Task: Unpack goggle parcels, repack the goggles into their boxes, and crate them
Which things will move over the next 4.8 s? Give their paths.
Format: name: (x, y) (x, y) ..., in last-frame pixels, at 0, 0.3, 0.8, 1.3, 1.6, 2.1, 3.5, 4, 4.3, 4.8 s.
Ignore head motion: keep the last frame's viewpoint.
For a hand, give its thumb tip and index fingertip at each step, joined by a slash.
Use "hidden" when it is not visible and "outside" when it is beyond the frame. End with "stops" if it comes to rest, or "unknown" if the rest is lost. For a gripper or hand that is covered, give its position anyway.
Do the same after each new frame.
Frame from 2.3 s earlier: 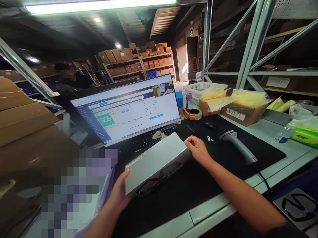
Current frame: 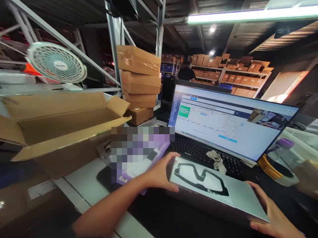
silver box sleeve with goggle picture: (200, 185) (199, 182) (179, 163) (183, 169) (182, 163) (183, 160) (169, 154) stops
silver inner box tray: (246, 204) (255, 205) (245, 200) (241, 197) (253, 205) outside (227, 235) (227, 235) (226, 231) (219, 213)
white instruction leaflets: hidden hidden hidden hidden hidden hidden (258, 194) (247, 231) stops
small white barcode label: hidden hidden hidden hidden hidden (256, 176) (256, 176) (256, 176) (297, 203) hidden
left hand: (176, 192)/(178, 156) (178, 186)/(177, 156) (165, 163)/(163, 135) (173, 175)/(171, 140) (183, 175)/(181, 136) (180, 173)/(182, 147) (178, 168)/(160, 151) outside/(193, 215) (203, 229)/(201, 226) (200, 221)/(196, 223)
right hand: (249, 218)/(244, 182) (264, 228)/(255, 190) (269, 226)/(264, 192) (259, 222)/(265, 193) outside/(290, 208) outside (247, 183)/(250, 166) (231, 204)/(230, 195) (299, 200)/(301, 196) (289, 192)/(286, 185)

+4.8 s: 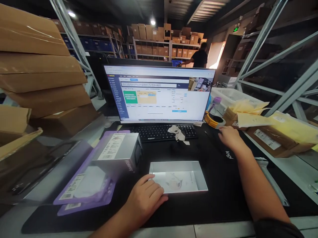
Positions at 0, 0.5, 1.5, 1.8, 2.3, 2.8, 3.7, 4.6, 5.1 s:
silver inner box tray: (178, 177) (175, 174) (181, 167) (178, 163) (169, 146) (166, 148) stops
black zippered goggle case: hidden hidden (196, 140) (216, 119) (215, 124) (177, 163) (188, 190) (166, 169) (167, 161)
left hand: (165, 193)/(162, 196) (166, 195)/(158, 198) (171, 185)/(166, 188) (167, 183)/(167, 184) (158, 157)/(161, 158) (186, 197)/(170, 154) (183, 222)/(179, 168) (160, 168)/(159, 160) (163, 164)/(169, 160)
right hand: (220, 134)/(219, 131) (180, 196)/(177, 196) (207, 145)/(202, 134) (223, 126)/(219, 118) (227, 131)/(216, 122) (193, 169)/(179, 148) (204, 183)/(192, 171) (179, 232)/(188, 234) unknown

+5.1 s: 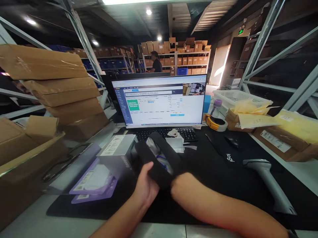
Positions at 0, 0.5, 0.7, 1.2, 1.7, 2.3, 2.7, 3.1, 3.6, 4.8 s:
white paper slips: (191, 147) (191, 147) (191, 147) (191, 147) (191, 147) (186, 140) (187, 139) (157, 184) (166, 157) (189, 170)
black zippered goggle case: (159, 160) (157, 177) (156, 177) (157, 178) (157, 178) (161, 178) (161, 179) (155, 183) (161, 179) (130, 184)
grey drawstring pouch: (160, 156) (153, 169) (152, 170) (165, 155) (192, 163) (193, 159) (193, 159) (193, 159) (193, 159) hidden
left hand: (154, 162)/(160, 159) (167, 202)/(168, 176) (169, 201)/(167, 179) (171, 195)/(167, 195) (173, 217)/(176, 212) (153, 187)/(156, 177) (153, 190)/(157, 182) (153, 194)/(159, 192) (157, 198)/(160, 183) (117, 200)/(173, 237)

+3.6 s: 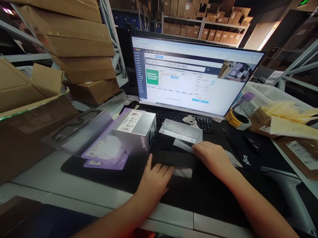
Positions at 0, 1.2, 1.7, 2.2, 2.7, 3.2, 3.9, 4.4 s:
white paper slips: (184, 145) (202, 161) stops
black zippered goggle case: (174, 165) (179, 193) (179, 193) (179, 193) hidden hidden hidden hidden
grey drawstring pouch: (233, 159) hidden hidden (239, 148) (210, 141) (219, 158) (227, 167) (218, 160)
left hand: (167, 182)/(173, 169) (170, 225)/outside unknown

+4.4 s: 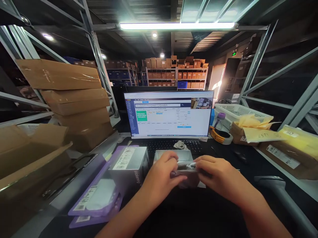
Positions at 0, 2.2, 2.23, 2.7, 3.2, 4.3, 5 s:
grey drawstring pouch: (187, 172) (192, 155) (193, 153) (192, 163) (198, 187) (194, 180) (194, 180)
goggles with red mirrored lens: hidden hidden hidden hidden (254, 131) (187, 140) (188, 159)
left hand: (181, 176)/(174, 174) (165, 153)/(177, 147) (162, 149)/(180, 148) (174, 158)/(168, 158) (183, 175)/(185, 170) (172, 151)/(172, 161) (163, 152)/(170, 151)

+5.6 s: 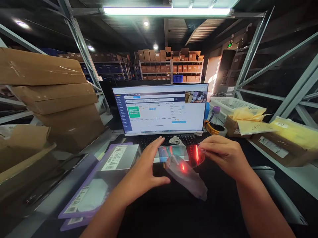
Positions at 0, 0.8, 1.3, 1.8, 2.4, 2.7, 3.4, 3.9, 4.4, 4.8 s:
goggles with red mirrored lens: (183, 157) (178, 162) (178, 166) (165, 141) (167, 150) (168, 151) (165, 147) (178, 150) (179, 157) (175, 152)
small pale cleaning cloth: (175, 140) (175, 140) (175, 140) (175, 140) (175, 140) (175, 140) (180, 141) (176, 157) (187, 151) (180, 160)
left hand: (168, 174)/(164, 138) (167, 162)/(170, 151) (166, 161)/(168, 151) (155, 147)/(154, 144) (159, 152)/(159, 148) (160, 153)/(160, 148) (157, 152)/(156, 142) (168, 162)/(171, 149) (168, 162)/(174, 149) (164, 161)/(168, 148)
right hand: (202, 151)/(197, 151) (193, 157)/(188, 156) (201, 157)/(197, 148) (184, 141)/(185, 138) (183, 144)/(183, 143) (181, 146)/(181, 147) (193, 135)/(186, 136) (174, 162)/(173, 159) (188, 146)/(197, 149) (174, 167)/(190, 171)

